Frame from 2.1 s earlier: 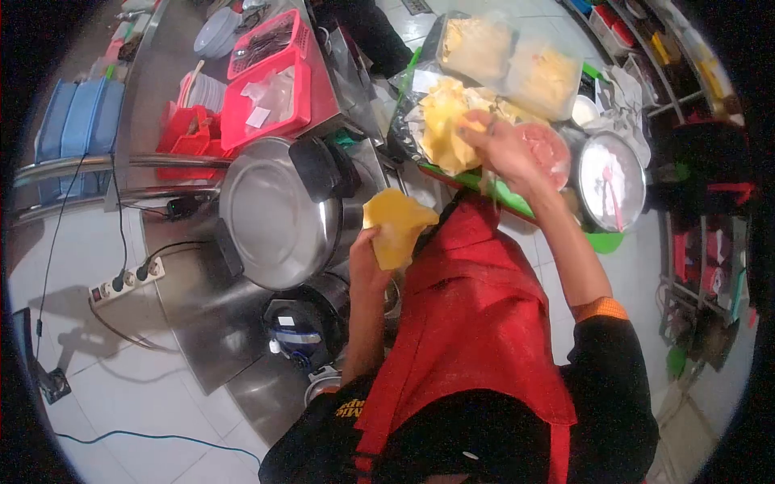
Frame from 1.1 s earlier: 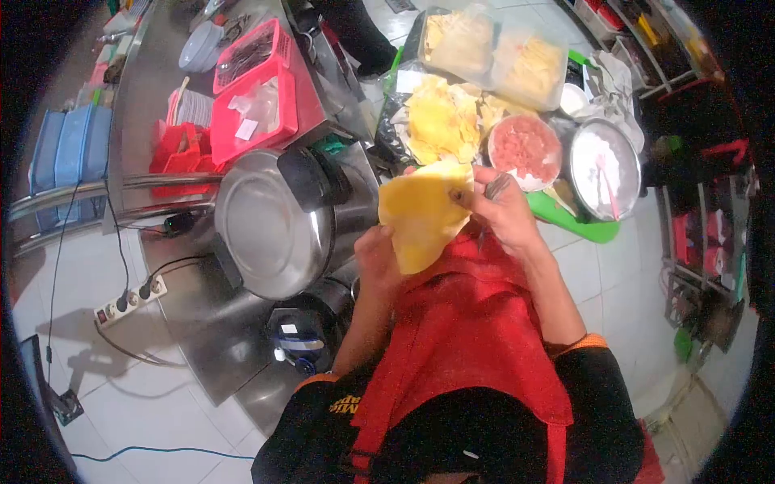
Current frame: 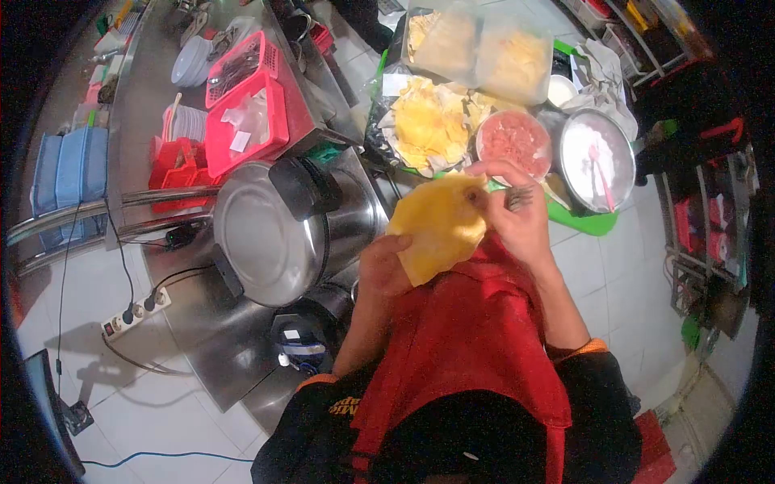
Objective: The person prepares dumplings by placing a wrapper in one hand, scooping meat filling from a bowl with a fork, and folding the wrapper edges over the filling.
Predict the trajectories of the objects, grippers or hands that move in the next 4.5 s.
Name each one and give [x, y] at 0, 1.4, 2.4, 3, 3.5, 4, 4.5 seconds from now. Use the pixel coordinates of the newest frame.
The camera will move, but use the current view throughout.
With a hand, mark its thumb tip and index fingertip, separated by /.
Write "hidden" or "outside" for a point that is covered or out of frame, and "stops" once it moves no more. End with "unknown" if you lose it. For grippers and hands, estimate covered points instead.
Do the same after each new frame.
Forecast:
stack of yellow dumpling wrappers: [438, 225] [424, 224] [402, 229] [408, 231] [409, 228] [411, 227] [417, 225]
metal fork: [513, 201] [502, 233] [516, 187] [524, 185] stops
left hand: [400, 237]/[433, 207] [371, 233]/[408, 208] [361, 241]/[382, 225] [362, 240]/[391, 221] [365, 234]/[391, 218] [367, 232]/[396, 213] [375, 225]/[402, 212]
right hand: [475, 193]/[471, 177] [488, 203]/[483, 177] [522, 206]/[513, 180] [531, 195]/[522, 176] stops

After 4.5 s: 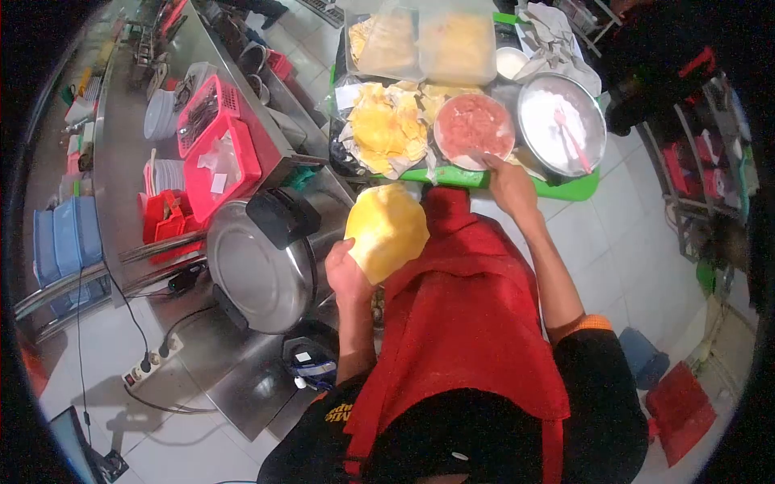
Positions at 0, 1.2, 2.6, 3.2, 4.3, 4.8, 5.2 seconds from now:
stack of yellow dumpling wrappers: [386, 231] [391, 233] [422, 232] [390, 228] [386, 228] stops
metal fork: [488, 166] [440, 214] [458, 227] [488, 174] [505, 165] [516, 166] [478, 165]
left hand: [345, 239]/[369, 221] [351, 252]/[371, 234] [392, 235]/[423, 220] [383, 228]/[383, 208] [377, 229]/[378, 208] stops
right hand: [496, 171]/[486, 157] [471, 224]/[449, 206] [462, 235]/[457, 216] [499, 183]/[494, 170] [520, 173]/[508, 158] [531, 185]/[521, 164] [487, 176]/[478, 160]

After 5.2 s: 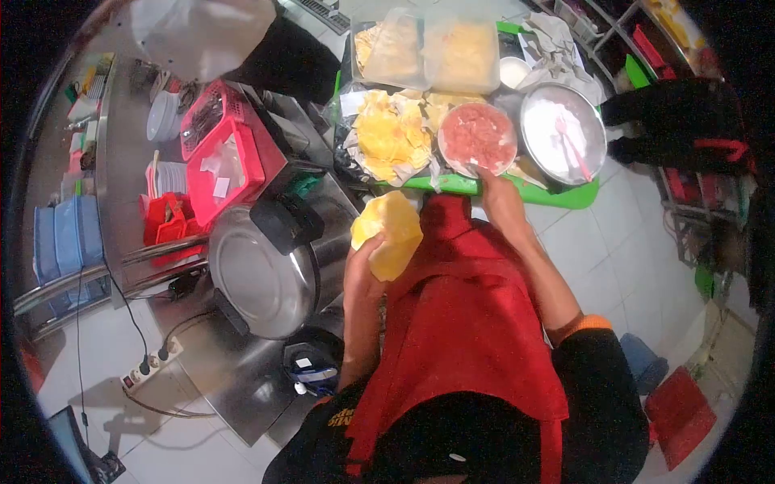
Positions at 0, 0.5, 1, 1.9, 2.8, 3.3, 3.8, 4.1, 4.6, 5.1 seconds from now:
stack of yellow dumpling wrappers: [389, 232] [388, 230] [393, 228] [409, 228] [417, 232] [419, 224] [405, 225] stops
metal fork: [481, 173] [481, 174] [492, 176] [456, 205] [479, 226] [453, 230] [480, 185] [473, 170] stops
left hand: [379, 236]/[381, 217] [378, 232]/[382, 213] [381, 229]/[387, 211] [391, 235]/[399, 204] [404, 237]/[408, 212] [416, 224]/[414, 204] [403, 223]/[400, 197] [399, 224]/[397, 200] stops
right hand: [490, 184]/[481, 168] [490, 185]/[482, 170] [505, 187]/[495, 173] [469, 217]/[461, 208] [487, 235]/[482, 204] [457, 234]/[450, 213] [495, 194]/[486, 183] [484, 177]/[479, 164] [482, 174]/[472, 160] [484, 174]/[474, 160]

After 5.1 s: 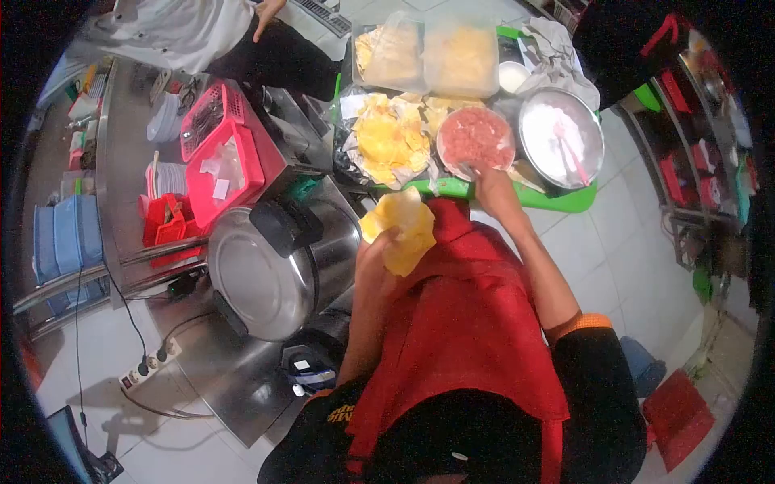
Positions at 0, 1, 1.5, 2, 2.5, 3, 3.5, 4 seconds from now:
stack of yellow dumpling wrappers: [400, 230] [397, 231] [401, 229] [413, 225] [410, 224] [415, 231] [418, 227] [420, 224]
metal fork: [471, 173] [470, 172] [484, 181] [464, 195] [449, 210] [456, 208] [462, 222] [480, 220]
left hand: [397, 229]/[394, 207] [391, 230]/[392, 209] [394, 228]/[397, 207] [409, 225]/[411, 195] [416, 227]/[412, 192] [413, 235]/[412, 197] [422, 232]/[415, 196] [424, 228]/[415, 196]
right hand: [483, 178]/[472, 164] [478, 174]/[469, 162] [495, 193]/[484, 173] [477, 211]/[469, 196] [475, 217]/[469, 208] [472, 216]/[465, 209] [477, 231]/[465, 205] [480, 233]/[460, 210]

